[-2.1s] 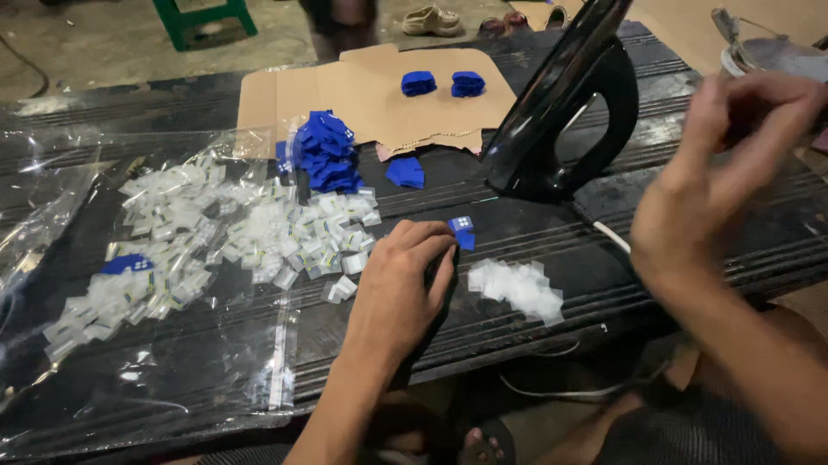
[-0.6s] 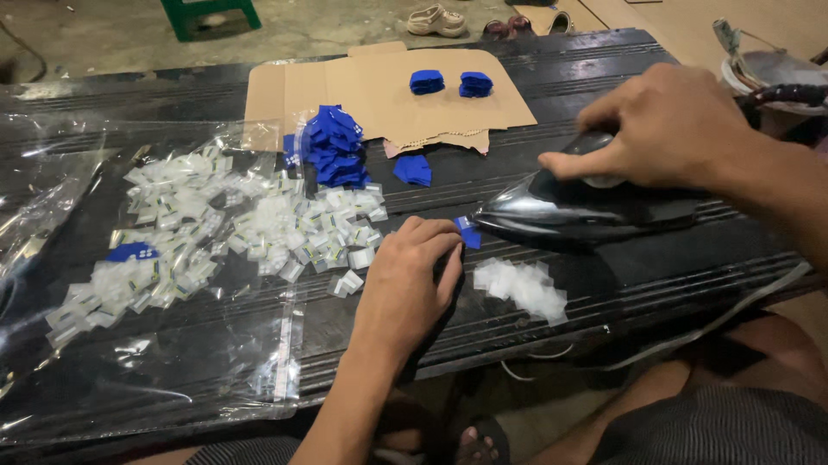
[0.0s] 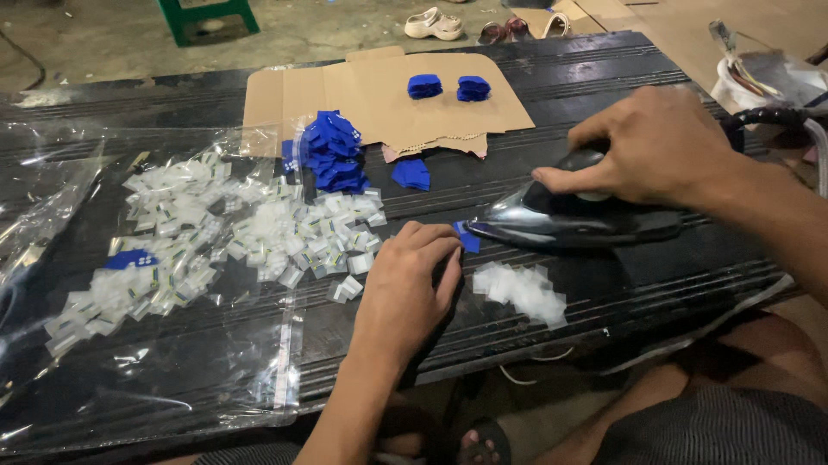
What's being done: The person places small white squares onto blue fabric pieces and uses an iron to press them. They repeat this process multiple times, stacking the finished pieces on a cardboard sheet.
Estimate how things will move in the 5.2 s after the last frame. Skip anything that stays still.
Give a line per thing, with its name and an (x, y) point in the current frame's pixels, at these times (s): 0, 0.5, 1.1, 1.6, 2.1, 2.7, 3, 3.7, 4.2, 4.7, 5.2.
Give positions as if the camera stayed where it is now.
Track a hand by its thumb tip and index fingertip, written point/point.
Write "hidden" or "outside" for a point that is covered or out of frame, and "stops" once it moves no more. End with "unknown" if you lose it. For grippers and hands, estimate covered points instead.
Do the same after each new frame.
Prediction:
black clothes iron: (589, 203) (587, 206) (586, 206) (590, 206) (585, 205) (585, 207) (582, 210) (584, 207) (597, 184) (585, 92) (592, 96)
right hand: (540, 180)/(575, 150) (546, 184)/(581, 148) (549, 183)/(584, 156) (550, 182)/(588, 152) (546, 180)/(585, 152) (550, 180)/(589, 159) (547, 186)/(584, 161) (546, 182)/(583, 159) (565, 145)/(603, 137) (675, 33)/(652, 57) (663, 72)/(642, 107)

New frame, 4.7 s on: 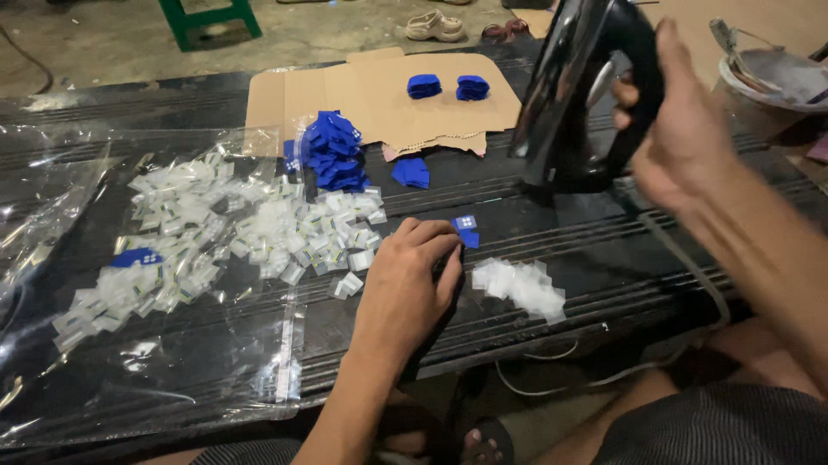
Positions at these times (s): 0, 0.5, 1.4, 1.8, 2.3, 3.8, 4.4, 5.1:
blue fabric piece: (466, 232) (466, 232) (466, 232) (470, 232) (469, 227) (472, 212) (467, 214) (467, 221)
small translucent white transfer square: (466, 223) (466, 223) (466, 223) (469, 223) (470, 218) (470, 206) stops
left hand: (458, 251)/(463, 246) (460, 249)/(464, 242) (460, 252)/(468, 241) (462, 254)/(471, 248) (453, 240)/(439, 190) (466, 216)/(461, 197) (459, 216)/(445, 194) (461, 216)/(440, 193)
right hand: (668, 28)/(646, 52) (656, 67)/(636, 102) (508, 223)/(502, 217) (475, 233)/(467, 213) (478, 233)/(471, 195) (471, 218)/(472, 207) (464, 221)/(467, 202) (473, 213)/(478, 201)

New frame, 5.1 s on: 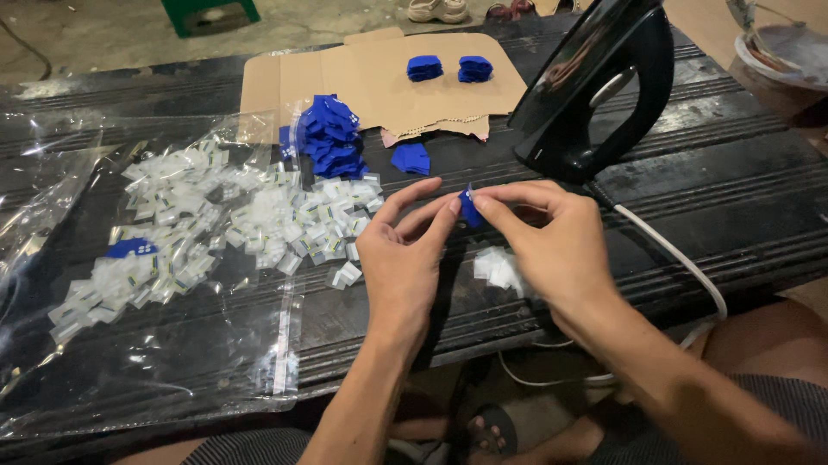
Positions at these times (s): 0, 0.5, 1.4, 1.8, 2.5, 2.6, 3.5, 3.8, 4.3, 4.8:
blue fabric piece: (468, 209) (472, 211) (472, 215) (388, 137) (326, 108) stops
small translucent white transfer square: (470, 192) (472, 194) (518, 259) hidden hidden hidden hidden hidden hidden hidden
blue fabric piece: (411, 158) (411, 158) (411, 158) (411, 158) (411, 158) (411, 158) (420, 155) (464, 211) stops
left hand: (462, 204)/(440, 181) (458, 205)/(437, 182) (453, 208)/(434, 188) (360, 128)/(348, 107) (376, 177)/(384, 161) (401, 198)/(410, 178) (402, 201)/(409, 185) (392, 201)/(402, 189) (452, 239)/(463, 239) (309, 233)/(301, 227)
right hand: (474, 201)/(480, 188) (482, 196)/(482, 188) (515, 271)/(521, 278) (512, 253)/(511, 246) (425, 171)/(418, 158) (419, 169)/(413, 148) (440, 153)/(431, 153) (480, 222)/(471, 230) (478, 224)/(471, 227) (482, 196)/(472, 190)

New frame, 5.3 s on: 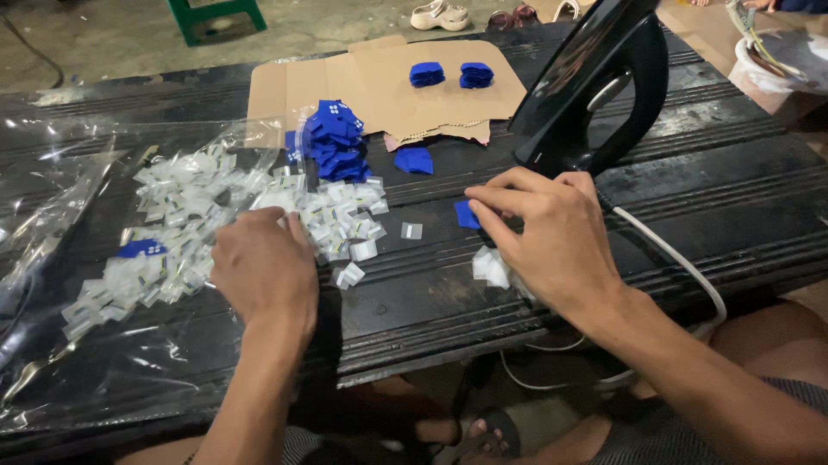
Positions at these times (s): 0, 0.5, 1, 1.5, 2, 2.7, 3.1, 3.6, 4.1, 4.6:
small translucent white transfer square: hidden hidden hidden (286, 208) (307, 190) (345, 188) (463, 196) (502, 182) (482, 198) (464, 200)
left hand: (290, 226)/(283, 229) (290, 224)/(302, 241) (285, 215)/(287, 209) (296, 215)/(294, 208) (296, 196)/(295, 193) (337, 187)/(336, 184) (457, 207)/(460, 215) (441, 221)/(465, 206) (435, 247)/(466, 233) (432, 247)/(465, 232)
right hand: (473, 203)/(465, 197) (472, 205)/(465, 197) (468, 210)/(460, 204) (470, 206)/(463, 201) (470, 208)/(466, 202) (469, 197)/(458, 192) (451, 212)/(456, 176) (497, 191)/(499, 167) (476, 216)/(477, 185) (466, 208)/(457, 194)

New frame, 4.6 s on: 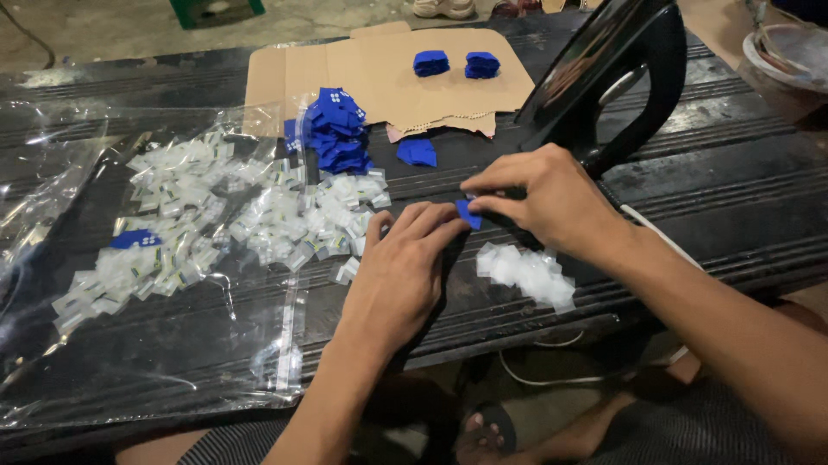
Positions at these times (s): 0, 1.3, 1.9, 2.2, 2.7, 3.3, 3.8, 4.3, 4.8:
left hand: (437, 245)/(470, 231) (437, 249)/(470, 235) (438, 250)/(468, 232) (437, 255)/(470, 236) (437, 254)/(472, 232) (436, 251)/(470, 232) (434, 251)/(471, 231) (436, 252)/(471, 233) (435, 262)/(470, 225)
right hand: (471, 206)/(462, 191) (468, 214)/(463, 201) (476, 207)/(467, 193) (475, 209)/(466, 196) (477, 209)/(468, 195) (477, 209)/(468, 194) (479, 207)/(468, 192) (504, 176)/(484, 172) (667, 92)/(696, 86)

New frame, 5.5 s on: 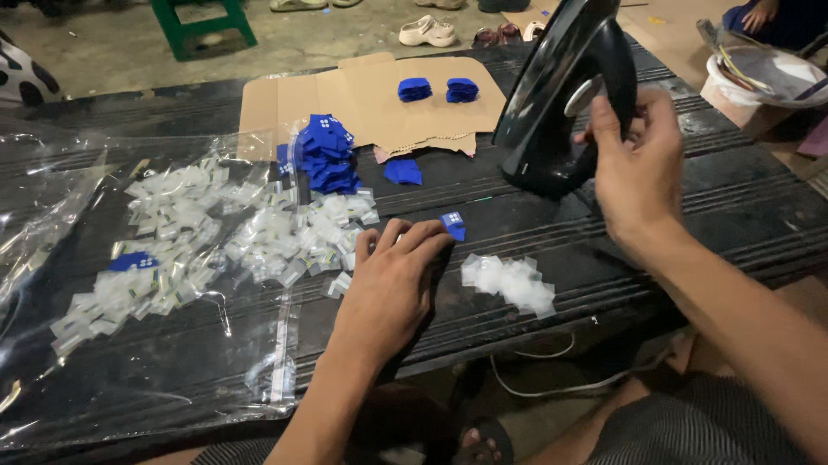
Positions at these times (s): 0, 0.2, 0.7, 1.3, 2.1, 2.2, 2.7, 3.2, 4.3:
black clothes iron: (569, 96) (570, 92) (553, 172) (568, 196) stops
right hand: (599, 100)/(613, 105) (612, 64)/(619, 72) (522, 122)/(558, 116) (534, 174)/(563, 147) (536, 181)/(564, 144) (538, 178)/(566, 146) (537, 179)/(563, 143) (538, 182)/(559, 144) (544, 183)/(566, 141)

